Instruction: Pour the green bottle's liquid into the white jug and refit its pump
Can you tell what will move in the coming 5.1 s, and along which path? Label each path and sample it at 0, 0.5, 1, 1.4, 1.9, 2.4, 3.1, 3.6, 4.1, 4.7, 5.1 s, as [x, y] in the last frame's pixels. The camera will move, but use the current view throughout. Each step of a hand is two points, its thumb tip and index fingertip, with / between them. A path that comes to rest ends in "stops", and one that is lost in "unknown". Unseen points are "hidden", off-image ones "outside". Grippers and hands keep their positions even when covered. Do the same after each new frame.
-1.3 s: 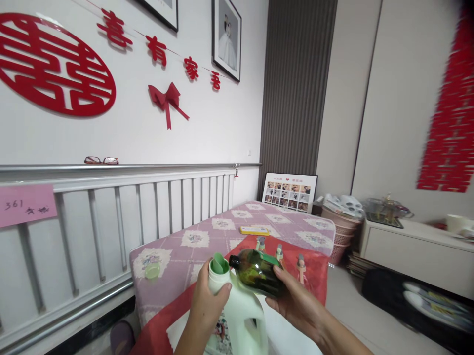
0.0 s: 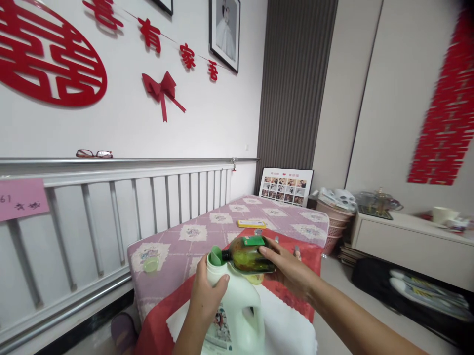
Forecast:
dark green bottle: [250, 254] [250, 253] [250, 253] [249, 252] [247, 251] [246, 249] [245, 249] [245, 248] stops
right hand: [254, 244]/[254, 238] [253, 241]/[253, 236] [251, 239]/[252, 235] [248, 239]/[250, 234] [250, 238]/[249, 235] [248, 237]/[248, 233] [246, 237]/[247, 230] [245, 237]/[247, 229] [245, 236]/[246, 228] [243, 236]/[244, 227] [242, 237]/[243, 225]

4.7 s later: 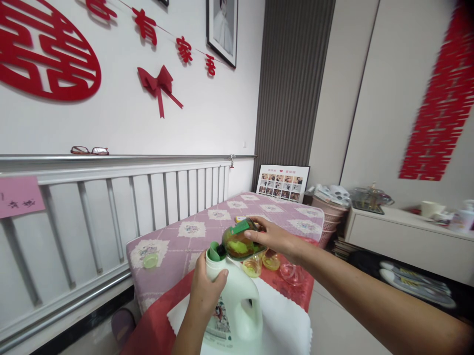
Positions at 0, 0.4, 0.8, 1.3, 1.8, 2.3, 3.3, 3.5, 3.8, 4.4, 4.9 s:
dark green bottle: [243, 241] [242, 239] [240, 239] [238, 238] [236, 235] [231, 235] [221, 233] [220, 234] [229, 236] [248, 241] [272, 277]
right hand: [242, 231]/[243, 221] [241, 231]/[242, 220] [239, 232]/[241, 218] [236, 234]/[238, 215] [234, 235]/[236, 211] [231, 239]/[231, 209] [225, 247]/[209, 210] [225, 249]/[206, 211] [234, 252]/[219, 209] [255, 246]/[251, 220] [285, 268]/[271, 269]

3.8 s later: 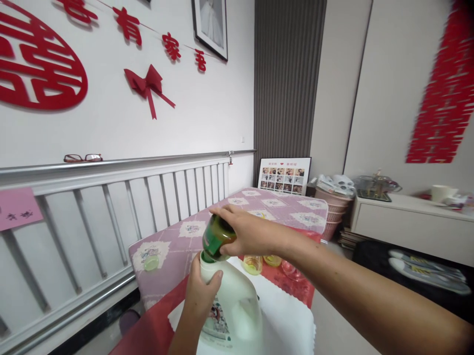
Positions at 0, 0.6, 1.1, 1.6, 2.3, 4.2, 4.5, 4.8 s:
dark green bottle: [218, 237] [241, 240] [270, 274] [273, 274] [274, 275] [237, 315] [237, 317] [240, 318]
white detergent jug: [229, 309] [229, 302] [228, 301] [221, 294] [202, 276] [205, 273] stops
black pump with tube: hidden [256, 295] [256, 295] [256, 295] [256, 295] [265, 276] [294, 263] [291, 268]
left hand: [216, 269]/[204, 250] [216, 269]/[204, 251] [216, 273]/[202, 256] [207, 264]/[192, 255] [196, 247]/[181, 241] [245, 326]/[218, 297] [237, 333]/[222, 298] [240, 335]/[224, 299]
right hand: [223, 253]/[209, 210] [248, 245]/[244, 218] [283, 265]/[270, 266] [289, 271]/[275, 271] [289, 271]/[272, 271] [259, 279]/[256, 277] [292, 264]/[284, 263] [288, 270]/[283, 267]

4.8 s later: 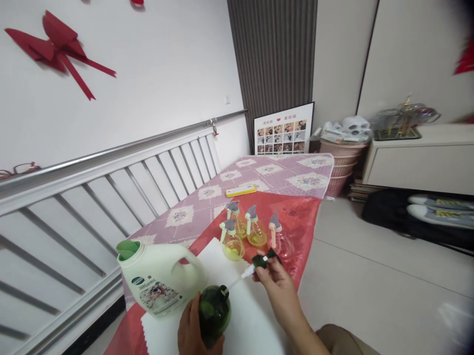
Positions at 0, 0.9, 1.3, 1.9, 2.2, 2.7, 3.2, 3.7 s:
dark green bottle: [213, 313] [224, 311] [229, 317] stops
black pump with tube: [260, 261] [240, 287] [241, 289] [242, 291] [243, 292] [243, 292] [239, 289] [239, 287]
left hand: [212, 331]/[196, 295] [217, 333]/[205, 292] [227, 345]/[211, 294] [228, 347]/[213, 294] [228, 347]/[214, 292] [229, 349]/[214, 294] stops
right hand: [257, 264]/[257, 256] [237, 301]/[229, 280] [240, 300]/[231, 282] [241, 304]/[231, 287] [243, 304]/[234, 289] [240, 312]/[236, 289] [238, 307]/[231, 280] [235, 299]/[233, 284]

